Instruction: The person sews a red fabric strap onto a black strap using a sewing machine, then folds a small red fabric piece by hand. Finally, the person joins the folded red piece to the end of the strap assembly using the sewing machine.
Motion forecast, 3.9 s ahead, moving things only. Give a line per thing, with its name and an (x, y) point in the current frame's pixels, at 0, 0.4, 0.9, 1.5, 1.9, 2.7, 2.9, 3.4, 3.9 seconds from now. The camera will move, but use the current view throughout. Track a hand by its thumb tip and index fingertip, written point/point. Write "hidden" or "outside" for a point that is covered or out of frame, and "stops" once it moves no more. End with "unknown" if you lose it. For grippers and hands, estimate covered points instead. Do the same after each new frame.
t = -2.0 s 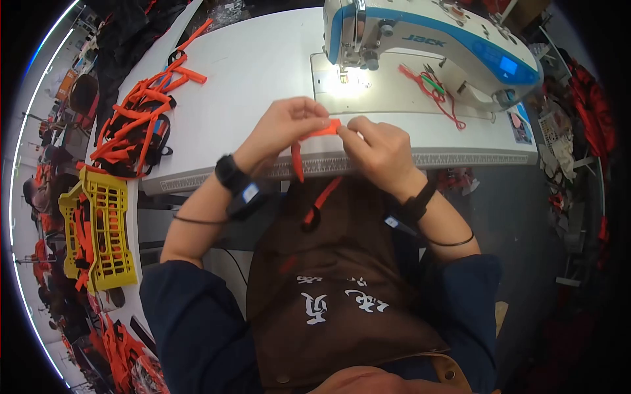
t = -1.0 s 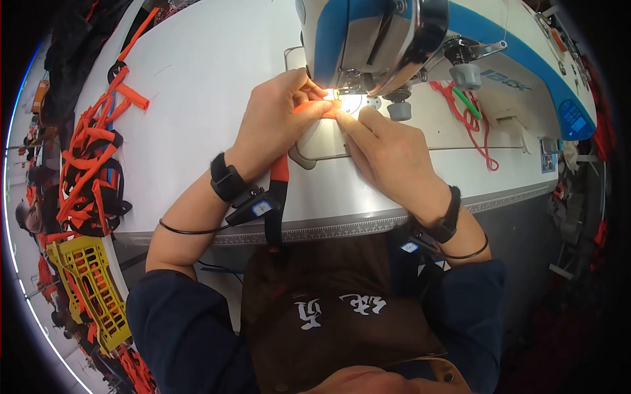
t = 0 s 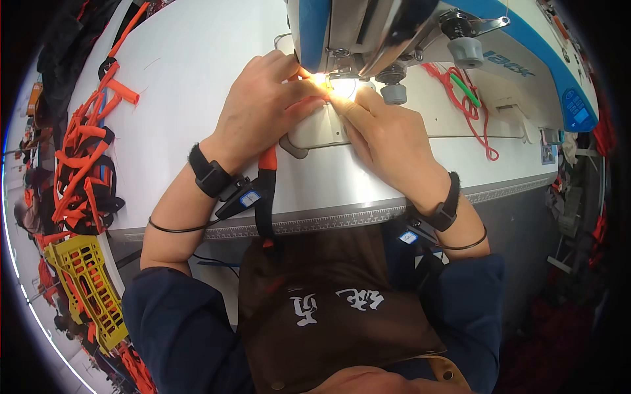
red and black fabric strap: (267, 167) (269, 208) (269, 210) (268, 211) (268, 214) (269, 212) (269, 211) (268, 208) (267, 204)
left hand: (317, 101)/(319, 91) (299, 124)/(323, 97) (296, 124)/(323, 96) (297, 123)/(322, 94) (297, 127)/(324, 94) (312, 125)/(322, 96) (319, 131)/(323, 94) (322, 135)/(322, 88) (318, 132)/(320, 86)

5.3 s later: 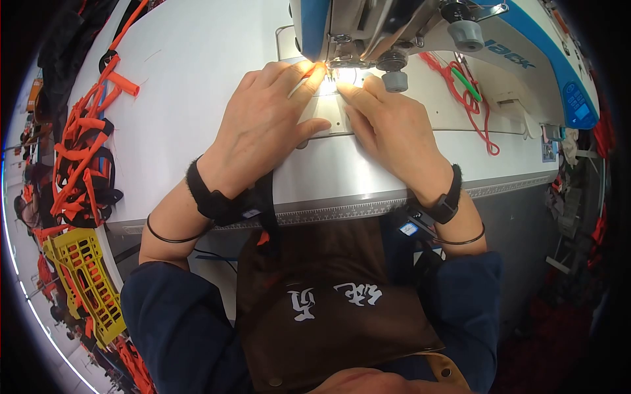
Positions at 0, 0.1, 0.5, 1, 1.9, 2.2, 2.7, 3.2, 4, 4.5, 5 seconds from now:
red and black fabric strap: (264, 189) (264, 189) (265, 179) (319, 183) (337, 189) (332, 158) (318, 174) (319, 180) (324, 176) (328, 176) (330, 179)
left hand: (320, 122)/(320, 75) (320, 122)/(320, 76) (322, 117)/(317, 69) (314, 102)/(312, 97) (318, 105)/(314, 90) (339, 134)/(323, 136) (325, 115)/(309, 88) (326, 117)/(309, 78) (318, 119)/(306, 74) (315, 107)/(313, 86) (318, 114)/(315, 84)
right hand: (352, 109)/(343, 90) (352, 108)/(343, 89) (351, 108)/(349, 94) (354, 112)/(333, 92) (345, 140)/(351, 127) (330, 180)/(347, 178) (330, 181)/(333, 182) (355, 119)/(343, 106) (344, 115)/(340, 105) (340, 123)/(335, 115) (339, 121)/(337, 114)

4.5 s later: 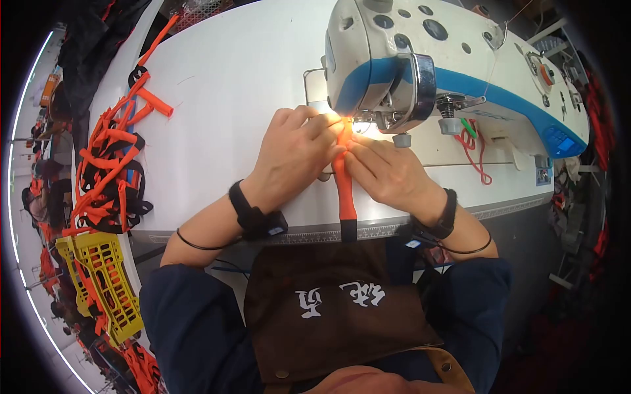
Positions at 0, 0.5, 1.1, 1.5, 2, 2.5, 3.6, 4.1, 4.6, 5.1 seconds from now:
red and black fabric strap: (346, 205) (348, 207) (348, 201) (349, 200) (341, 199) (345, 200) (345, 198) (345, 192) (339, 193) (335, 190)
left hand: (337, 148)/(337, 130) (339, 153)/(338, 128) (339, 142)/(335, 120) (343, 158)/(329, 122) (340, 166)/(326, 115) (341, 176)/(329, 121) (338, 147)/(338, 118) (338, 137)/(330, 103) (338, 167)/(324, 123) (340, 175)/(323, 125)

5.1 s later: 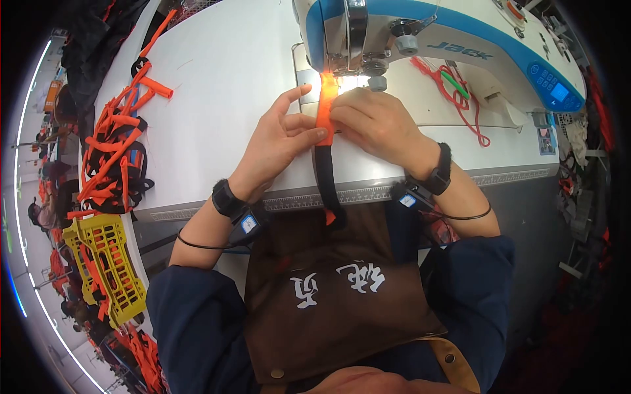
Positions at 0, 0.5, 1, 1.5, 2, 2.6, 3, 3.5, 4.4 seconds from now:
red and black fabric strap: (322, 148) (327, 151) (331, 151) (334, 138) (336, 133) (332, 142) (331, 141) (330, 136) (335, 134)
left hand: (326, 131)/(309, 89) (319, 121)/(321, 104) (332, 108)/(325, 79) (328, 95)/(320, 74) (323, 92)/(306, 58) (328, 113)/(314, 89) (329, 120)/(324, 93) (328, 108)/(327, 81) (330, 106)/(327, 94)
right hand: (341, 125)/(339, 118) (346, 138)/(345, 132) (348, 139)/(344, 129) (347, 122)/(346, 118) (348, 114)/(347, 108) (348, 121)/(345, 115) (348, 126)/(343, 121) (348, 126)/(343, 121) (350, 120)/(338, 105)

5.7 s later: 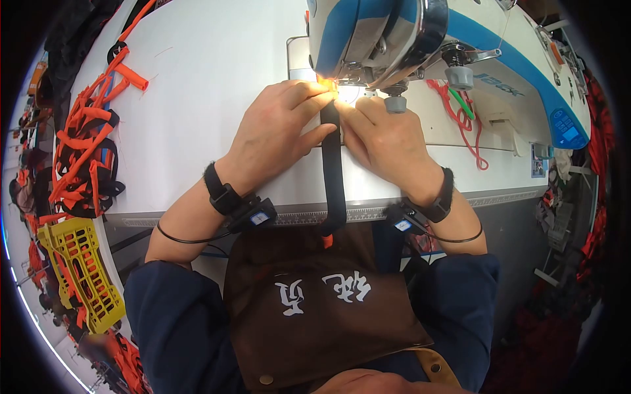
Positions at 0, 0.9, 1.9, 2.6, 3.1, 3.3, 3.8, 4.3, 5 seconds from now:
red and black fabric strap: (331, 148) (330, 148) (329, 147) (343, 97) (422, 105) (420, 104) (420, 98) stops
left hand: (326, 128)/(329, 97) (326, 124)/(331, 90) (325, 117)/(329, 86) (315, 116)/(334, 100) (315, 117)/(335, 99) (314, 118)/(335, 99) (316, 111)/(334, 93) stops
right hand: (347, 128)/(343, 104) (348, 121)/(340, 106) (347, 126)/(344, 108) (359, 128)/(356, 110) (348, 126)/(346, 100) (348, 126)/(348, 100) (350, 121)/(349, 93) (349, 119)/(354, 102) (350, 120)/(359, 110)

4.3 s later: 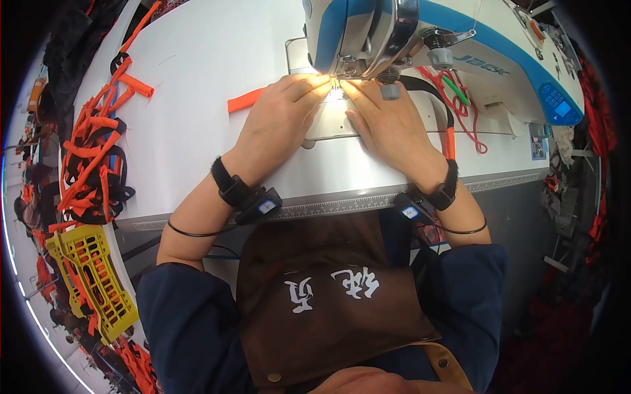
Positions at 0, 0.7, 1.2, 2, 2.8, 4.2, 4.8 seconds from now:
red and black fabric strap: (414, 84) (413, 82) (332, 132) (337, 134) (337, 136) (333, 123) (334, 134)
left hand: (319, 105)/(330, 85) (316, 105)/(329, 83) (327, 121)/(328, 105) (322, 112)/(325, 90) (322, 110)/(325, 89) (324, 194)/(338, 163) (329, 144)/(332, 109)
right hand: (349, 112)/(353, 96) (350, 113)/(358, 103) (372, 117)/(363, 101) (349, 126)/(337, 96) (350, 127)/(338, 97) (354, 200)/(346, 176) (348, 210)/(343, 186)

